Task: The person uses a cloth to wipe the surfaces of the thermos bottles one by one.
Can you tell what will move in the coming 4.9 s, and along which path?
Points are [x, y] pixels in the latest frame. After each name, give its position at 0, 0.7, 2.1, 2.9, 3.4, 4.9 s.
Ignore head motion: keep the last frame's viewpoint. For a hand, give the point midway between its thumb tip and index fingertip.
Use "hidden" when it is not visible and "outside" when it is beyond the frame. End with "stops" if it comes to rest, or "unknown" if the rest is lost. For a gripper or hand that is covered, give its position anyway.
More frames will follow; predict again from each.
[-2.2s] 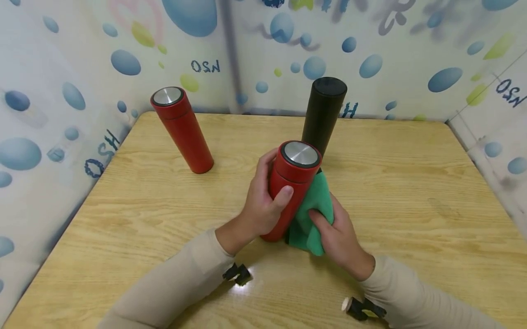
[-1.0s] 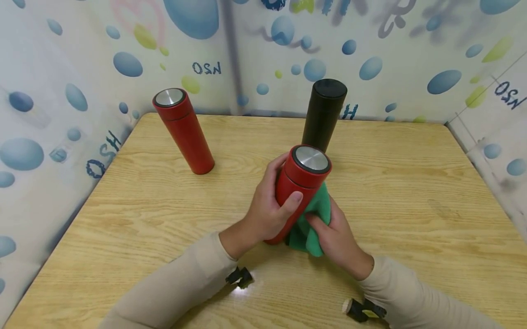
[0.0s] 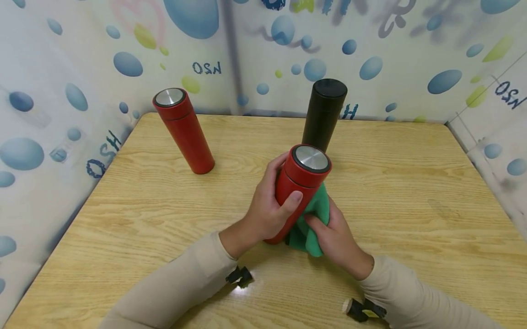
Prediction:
red thermos with silver top: [295, 194] [295, 193] [294, 194] [259, 177] [261, 178] [276, 183]
green cloth with black trim: [310, 218] [310, 218] [312, 221] [305, 221] [299, 230] [316, 204]
right hand: [301, 203] [300, 204] [307, 198] [301, 204] [300, 205] [322, 186]

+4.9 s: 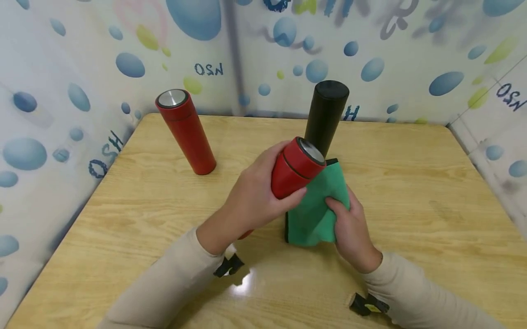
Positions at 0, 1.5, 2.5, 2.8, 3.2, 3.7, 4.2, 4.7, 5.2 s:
red thermos with silver top: [278, 185] [281, 195] [279, 132] [290, 125] [292, 125] stops
green cloth with black trim: [317, 206] [335, 198] [299, 232] [300, 235] [298, 234] [299, 233] [297, 238] stops
left hand: [293, 167] [300, 186] [277, 110] [284, 105] [287, 107] [291, 108] [259, 101] [148, 100] [177, 106]
right hand: [324, 187] [331, 188] [303, 208] [302, 209] [301, 208] [301, 207] [299, 212] stops

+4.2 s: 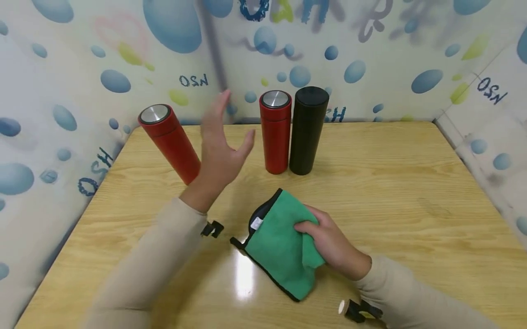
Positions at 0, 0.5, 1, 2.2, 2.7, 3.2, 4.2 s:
red thermos with silver top: [174, 146] [174, 146] [175, 145] [244, 188] [264, 195] [270, 194] [270, 195]
green cloth with black trim: [284, 244] [282, 246] [283, 245] [296, 221] [301, 219] stops
left hand: [238, 112] [127, 119] [159, 120] [238, 166] [262, 175] [269, 173] [267, 178]
right hand: [285, 217] [284, 220] [284, 218] [300, 202] [301, 199] [304, 197] [294, 203]

